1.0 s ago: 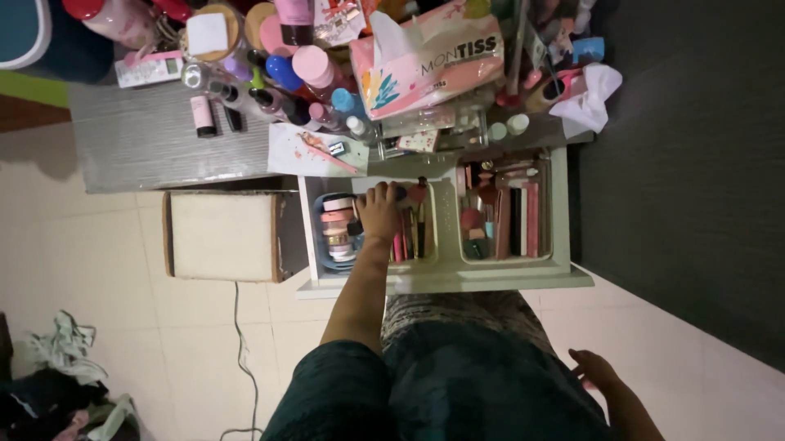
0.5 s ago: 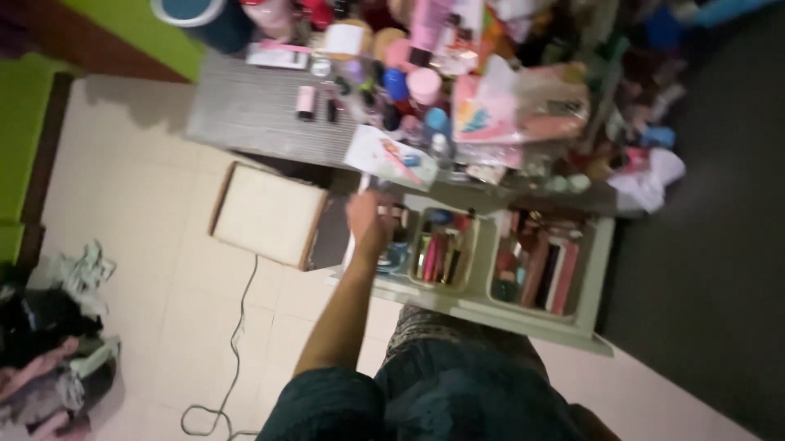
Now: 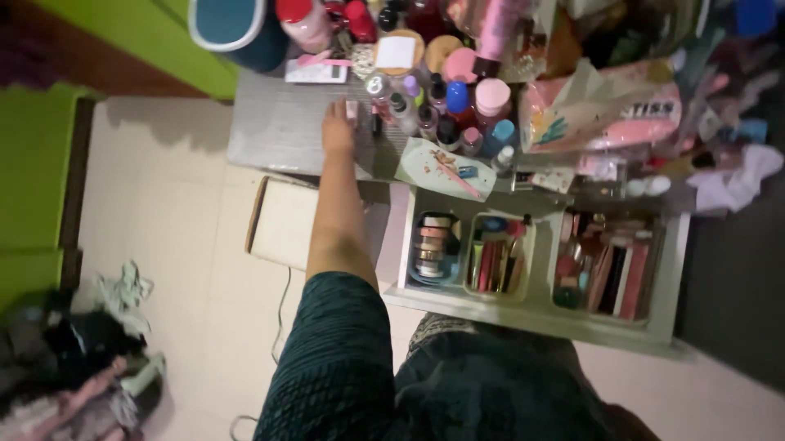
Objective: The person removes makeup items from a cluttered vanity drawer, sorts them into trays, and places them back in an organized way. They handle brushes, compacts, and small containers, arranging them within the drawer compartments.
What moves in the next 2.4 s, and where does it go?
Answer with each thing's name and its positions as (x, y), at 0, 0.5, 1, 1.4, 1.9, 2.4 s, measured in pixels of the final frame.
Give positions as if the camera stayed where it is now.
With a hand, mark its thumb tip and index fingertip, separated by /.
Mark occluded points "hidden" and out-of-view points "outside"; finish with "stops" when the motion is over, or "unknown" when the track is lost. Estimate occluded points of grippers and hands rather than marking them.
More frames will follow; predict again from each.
pale pink makeup stick with black cap: (351, 114) (397, 212) (449, 260) hidden hidden hidden
left hand: (353, 119)/(343, 99) (406, 219)/(403, 202) (461, 260)/(449, 250) (466, 265)/(458, 243) (469, 274)/(466, 256) (466, 270)/(466, 263)
right hand: (582, 413)/(584, 410) (576, 382)/(581, 391) (593, 383)/(600, 392) (632, 407)/(630, 415) (651, 401)/(648, 407) (671, 394)/(669, 401)

